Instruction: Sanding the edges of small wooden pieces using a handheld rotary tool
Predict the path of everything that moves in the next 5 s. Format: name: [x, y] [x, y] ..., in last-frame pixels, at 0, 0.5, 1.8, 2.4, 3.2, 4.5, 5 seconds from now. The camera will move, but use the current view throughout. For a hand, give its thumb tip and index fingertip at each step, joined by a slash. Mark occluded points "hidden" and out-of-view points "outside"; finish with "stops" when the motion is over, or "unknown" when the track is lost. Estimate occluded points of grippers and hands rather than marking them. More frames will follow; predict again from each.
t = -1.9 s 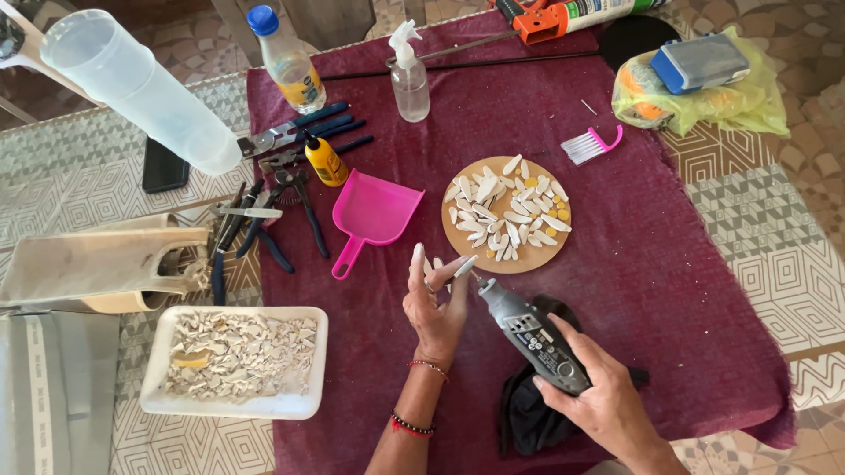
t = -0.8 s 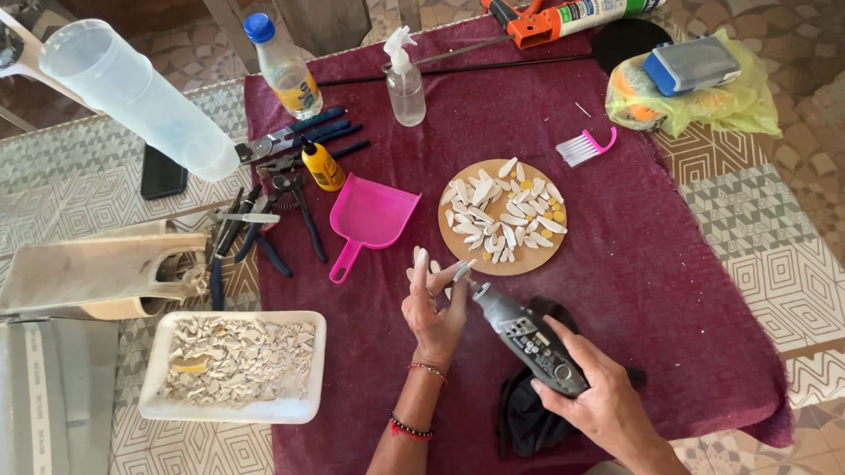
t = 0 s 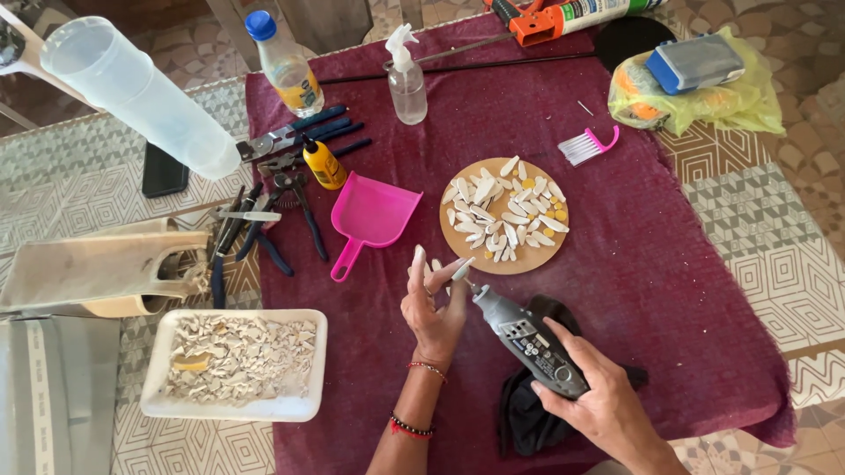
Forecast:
black and gray rotary tool: [532, 343] [545, 329] [536, 334] stops
left hand: [458, 273]/[420, 251] [466, 268]/[454, 266] [471, 272]/[454, 286] stops
right hand: [536, 383]/[547, 321] [544, 373]/[565, 310] [539, 376]/[553, 312] stops

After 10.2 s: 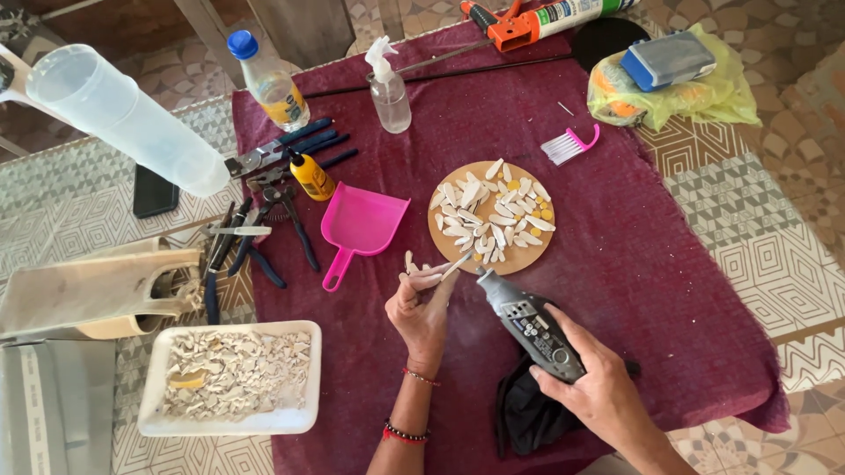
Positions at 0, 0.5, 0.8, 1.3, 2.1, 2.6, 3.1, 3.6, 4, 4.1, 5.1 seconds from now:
black and gray rotary tool: [532, 329] [533, 327] [528, 331] [530, 329] [526, 334] [554, 317] [532, 317] [521, 327] [525, 320] [520, 327] [528, 321]
left hand: [457, 274]/[440, 287] [456, 273]/[439, 288] [456, 274]/[439, 287] [455, 274]/[438, 289] [456, 274]/[440, 289] [453, 266]/[453, 268] [445, 266]/[442, 267] [445, 272]/[424, 278] stops
right hand: [535, 371]/[550, 306] [536, 369]/[552, 306] [531, 373]/[545, 309] [533, 373]/[548, 308] [530, 377]/[544, 311] [554, 362]/[570, 299] [533, 362]/[546, 298] [524, 370]/[537, 304] [528, 364]/[542, 299] [525, 369]/[535, 305] [530, 364]/[545, 301]

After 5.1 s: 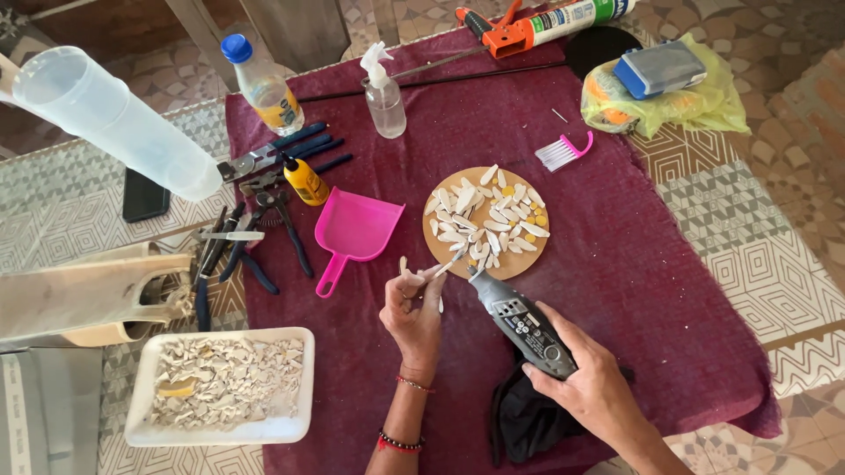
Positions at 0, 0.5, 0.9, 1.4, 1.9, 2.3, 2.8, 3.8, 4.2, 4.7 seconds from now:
left hand: [440, 276]/[421, 286] [441, 277]/[420, 285] [439, 277]/[420, 286] [441, 277]/[419, 285] [446, 275]/[449, 269] [446, 278]/[446, 266] [446, 278]/[446, 267] [445, 272]/[439, 278] [440, 276]/[435, 264] [445, 277]/[434, 285]

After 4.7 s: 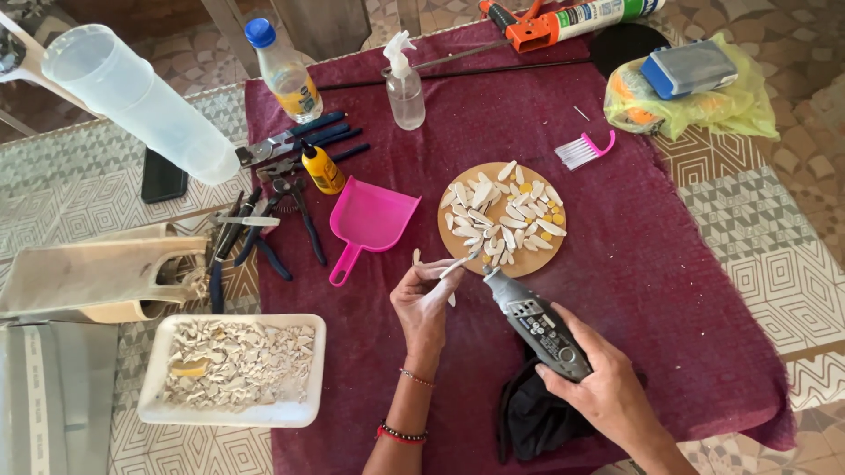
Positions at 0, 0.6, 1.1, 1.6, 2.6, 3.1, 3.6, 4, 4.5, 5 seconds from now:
black and gray rotary tool: [537, 326] [521, 335] [529, 332] [533, 328] [524, 336] [530, 332] stops
right hand: [541, 370]/[557, 306] [526, 378]/[536, 313] [534, 373]/[547, 311] [536, 369]/[549, 306] [531, 380]/[539, 314] [535, 375]/[546, 310] stops

